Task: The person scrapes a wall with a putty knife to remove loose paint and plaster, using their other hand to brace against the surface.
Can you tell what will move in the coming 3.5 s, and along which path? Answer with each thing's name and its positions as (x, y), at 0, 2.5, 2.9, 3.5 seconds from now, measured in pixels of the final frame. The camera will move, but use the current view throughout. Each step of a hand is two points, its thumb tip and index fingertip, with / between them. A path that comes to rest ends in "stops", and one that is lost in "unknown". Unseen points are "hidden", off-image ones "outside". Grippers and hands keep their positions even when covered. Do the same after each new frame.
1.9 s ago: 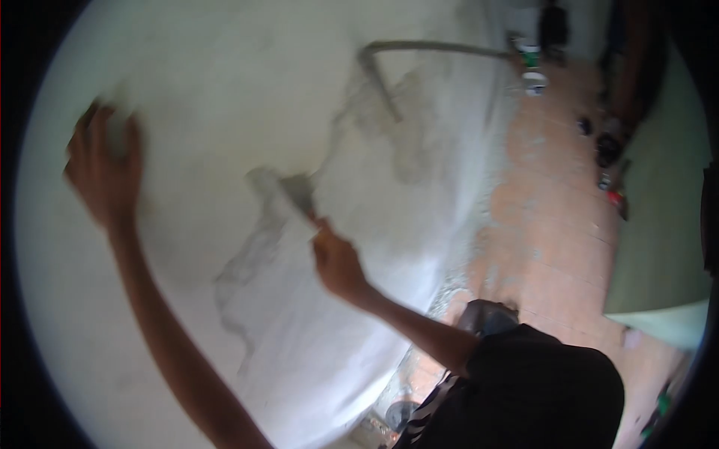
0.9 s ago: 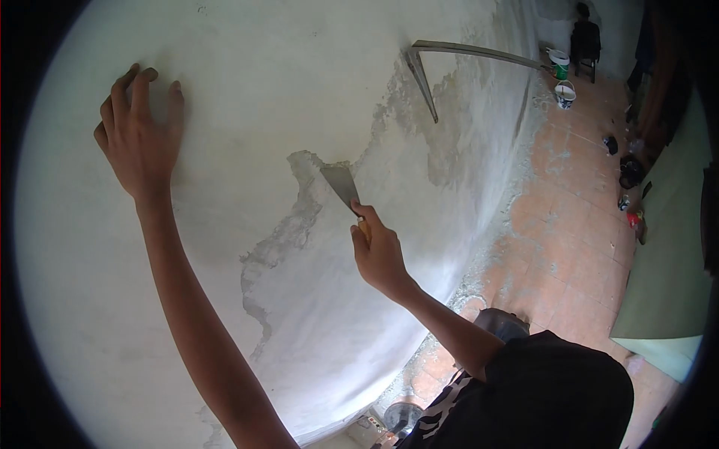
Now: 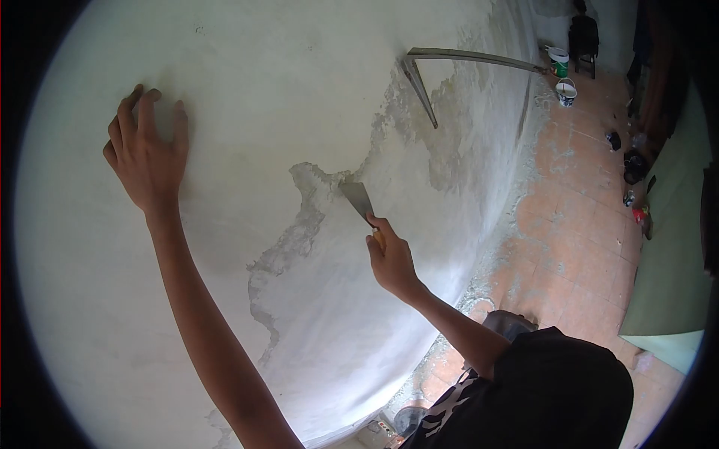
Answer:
metal putty knife with wooden handle: (363, 207) hidden (477, 241) (447, 248)

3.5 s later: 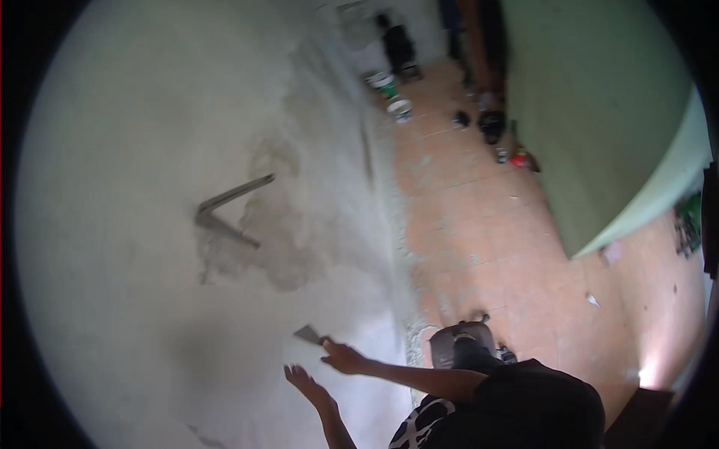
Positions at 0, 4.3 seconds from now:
metal putty knife with wooden handle: (315, 338) (230, 336)
right hand: (320, 359)/(321, 344) (242, 349)/(240, 341)

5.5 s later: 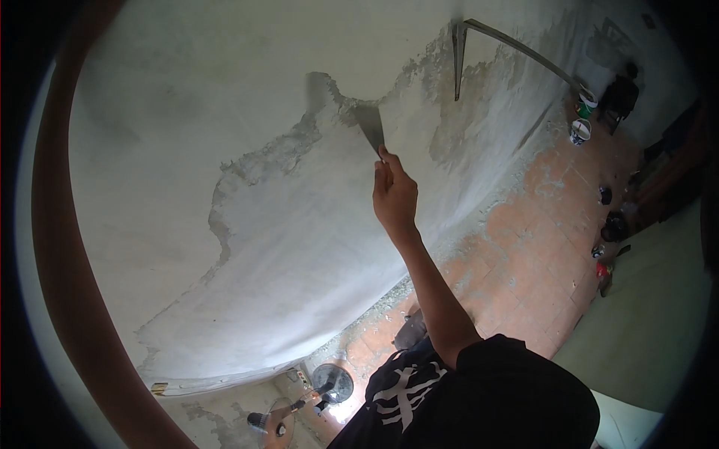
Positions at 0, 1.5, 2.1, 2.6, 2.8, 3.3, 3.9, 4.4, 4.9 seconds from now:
metal putty knife with wooden handle: (375, 136) (365, 140) (382, 134) (388, 128) (387, 126) (414, 95) (356, 137) (361, 115) (360, 132)
right hand: (379, 164)/(380, 152) (372, 158)/(374, 149) (383, 161)/(385, 149) (396, 155)/(396, 141) (396, 154)/(397, 139) (417, 118)/(419, 110) (354, 175)/(360, 152) (357, 152)/(362, 132) (363, 168)/(365, 151)

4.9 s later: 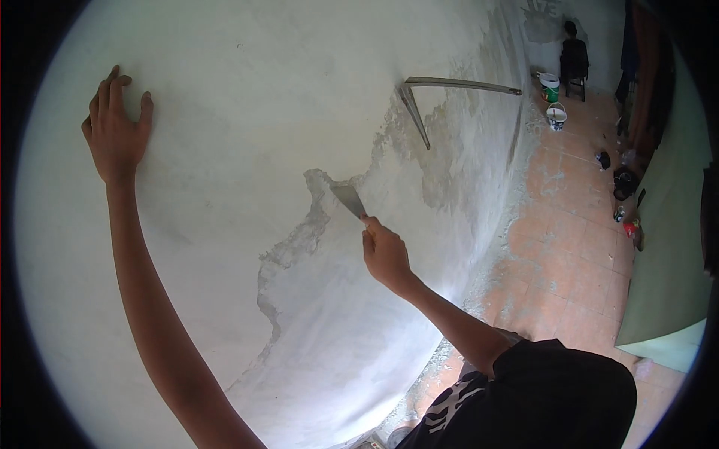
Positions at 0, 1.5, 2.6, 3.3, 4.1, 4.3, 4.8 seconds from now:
metal putty knife with wooden handle: (355, 205) (354, 216) (365, 206) (367, 199) (353, 204) (356, 201) (415, 185)
right hand: (366, 231)/(364, 218) (367, 237)/(365, 221) (373, 229)/(372, 212) (375, 226)/(375, 207) (362, 230)/(362, 212) (364, 226)/(365, 208) (415, 203)/(412, 196)

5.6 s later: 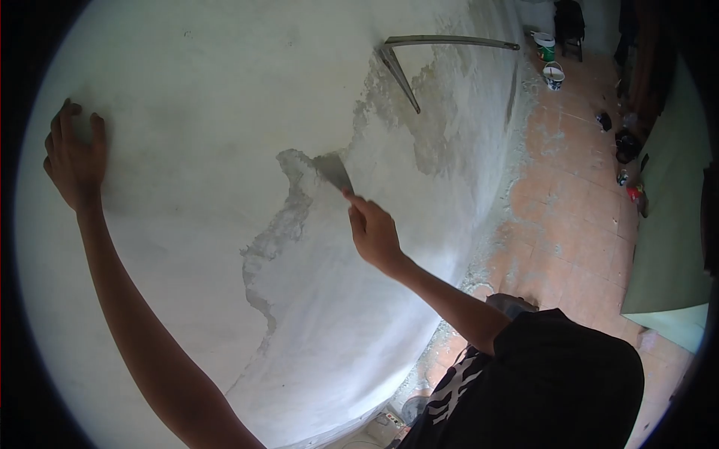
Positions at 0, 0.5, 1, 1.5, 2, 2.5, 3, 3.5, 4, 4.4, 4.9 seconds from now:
metal putty knife with wooden handle: (342, 181) (337, 182) (338, 184) (339, 185) (334, 159) (343, 183) (339, 185) (337, 179) (335, 186) (338, 169) (350, 174)
right hand: (352, 209)/(345, 191) (347, 213)/(341, 195) (349, 210)/(343, 193) (351, 217)/(346, 199) (348, 189)/(344, 171) (358, 213)/(354, 195) (352, 213)/(348, 200) (350, 206)/(346, 192) (345, 212)/(342, 198) (345, 195)/(342, 181) (360, 201)/(359, 190)

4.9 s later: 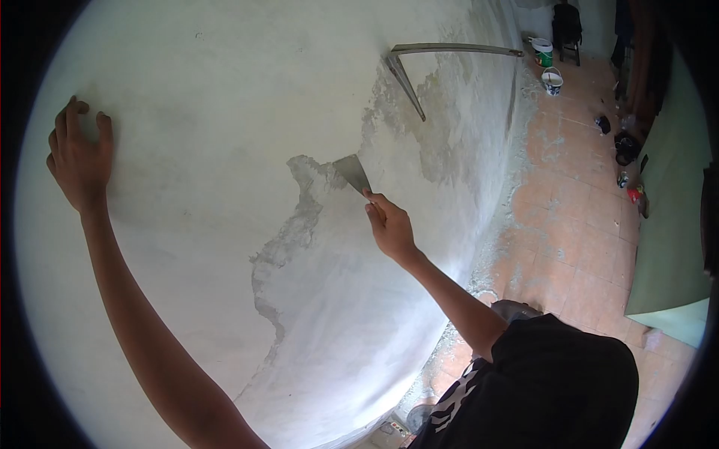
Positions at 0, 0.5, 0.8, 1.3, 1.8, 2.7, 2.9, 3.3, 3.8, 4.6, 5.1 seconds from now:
metal putty knife with wooden handle: (359, 181) (373, 180) (390, 167) (396, 163) (388, 152) (494, 240) (499, 272) (472, 220) (434, 192) (399, 117) (396, 113)
left hand: (90, 117)/(76, 100) (91, 116)/(78, 105) (92, 119)/(81, 109) (92, 118)/(80, 108) (94, 118)/(83, 105) (89, 123)/(79, 113) stops
right hand: (370, 207)/(368, 197) (389, 200)/(384, 189) (409, 184)/(402, 175) (411, 176)/(402, 170) (409, 163)/(397, 155) (510, 251)/(510, 242) (511, 280)/(512, 271) (485, 231)/(487, 223) (454, 205)/(454, 193) (421, 128)/(419, 118) (421, 125)/(421, 115)

